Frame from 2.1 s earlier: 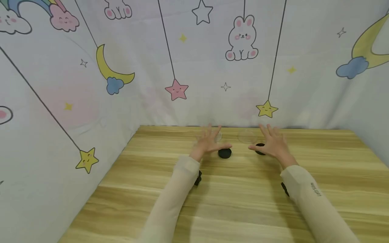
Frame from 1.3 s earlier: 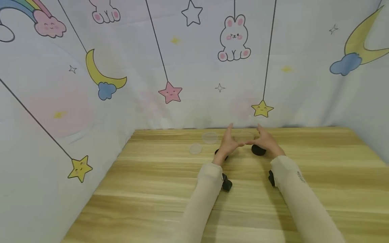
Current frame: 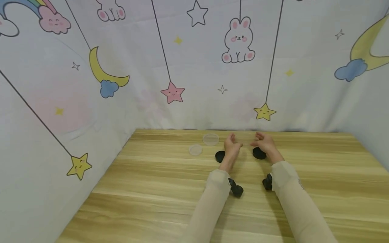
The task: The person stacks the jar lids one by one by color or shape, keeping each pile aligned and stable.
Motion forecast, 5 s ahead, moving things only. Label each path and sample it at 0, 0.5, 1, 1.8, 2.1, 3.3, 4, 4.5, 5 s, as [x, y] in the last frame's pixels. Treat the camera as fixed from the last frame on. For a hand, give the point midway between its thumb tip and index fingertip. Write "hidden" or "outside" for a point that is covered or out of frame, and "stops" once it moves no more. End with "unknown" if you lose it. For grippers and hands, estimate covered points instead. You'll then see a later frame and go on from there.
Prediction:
large clear lid: [244, 140] [244, 138] [242, 136] [253, 155] [254, 161] [255, 170] stops
left hand: [234, 138] [233, 131] [230, 133] [241, 156] [244, 161] [244, 167] [244, 163] [233, 140] [206, 132]
right hand: [249, 137] [248, 131] [246, 135] [258, 153] [259, 161] [261, 165] [264, 157] [251, 128] [222, 128]

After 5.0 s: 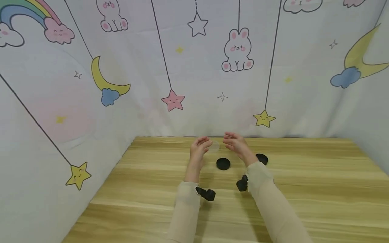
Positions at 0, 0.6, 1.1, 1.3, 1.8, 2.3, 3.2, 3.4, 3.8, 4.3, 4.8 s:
medium clear lid: [213, 146] [211, 146] [211, 147] [212, 146] [215, 143] [216, 141] [236, 135] [244, 141] [251, 146] [259, 156] [260, 167]
left hand: [207, 138] [205, 143] [205, 145] [205, 146] [208, 144] [208, 140] [227, 135] [236, 140] [244, 148] [250, 156] [251, 165]
right hand: [222, 135] [221, 141] [217, 143] [218, 143] [218, 139] [219, 136] [240, 132] [249, 136] [255, 143] [259, 152] [259, 164]

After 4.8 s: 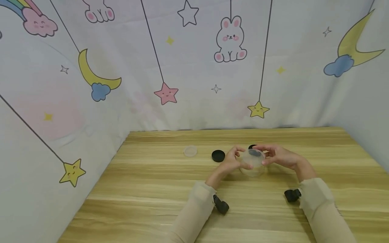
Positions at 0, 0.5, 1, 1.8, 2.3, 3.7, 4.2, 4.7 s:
medium clear lid: [253, 159] [251, 163] [251, 166] stops
left hand: [245, 157] [244, 162] [244, 166] [244, 165] [244, 164] [181, 129] [174, 136] [176, 141]
right hand: [252, 155] [251, 161] [251, 164] [251, 163] [251, 162] [201, 139] [190, 147] [194, 148]

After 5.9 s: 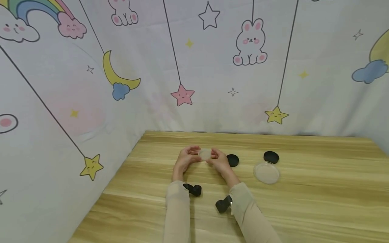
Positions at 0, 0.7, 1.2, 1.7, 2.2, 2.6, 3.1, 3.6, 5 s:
small clear lid: [205, 154] [204, 149] [207, 142] [214, 133] [226, 133] [244, 138] [261, 148] [266, 159] [268, 171]
left hand: [197, 151] [197, 147] [199, 140] [206, 133] [218, 133] [235, 139] [252, 147] [258, 157] [261, 169]
right hand: [206, 153] [205, 148] [208, 141] [215, 134] [228, 133] [245, 137] [262, 147] [265, 157] [267, 169]

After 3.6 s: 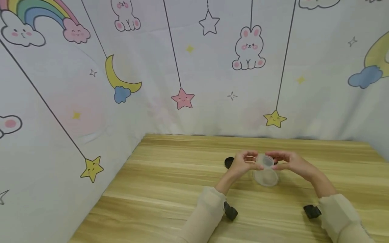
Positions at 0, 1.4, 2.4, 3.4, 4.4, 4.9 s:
small clear lid: [265, 161] [267, 173] stops
left hand: [257, 159] [260, 171] [260, 171] [231, 146] [219, 160] [218, 161]
right hand: [264, 160] [266, 172] [268, 171] [248, 151] [230, 161] [227, 161]

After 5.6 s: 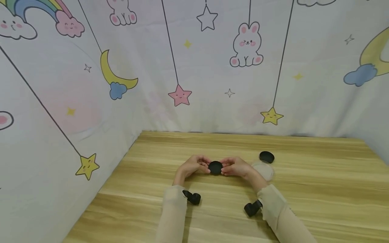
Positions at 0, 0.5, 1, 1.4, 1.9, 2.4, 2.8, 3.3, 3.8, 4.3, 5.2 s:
black lid: [267, 157] [267, 157] [267, 157] [267, 157] [267, 157] [267, 157] [267, 158] [261, 156] [259, 154] [256, 146] [231, 139]
left hand: [207, 166] [207, 166] [206, 162] [216, 154] [241, 150] [248, 149] [251, 152] [251, 155] [251, 153] [248, 145] [222, 140]
right hand: [217, 165] [217, 165] [222, 157] [240, 143] [262, 138] [270, 147] [270, 153] [264, 154] [260, 151] [258, 144] [232, 138]

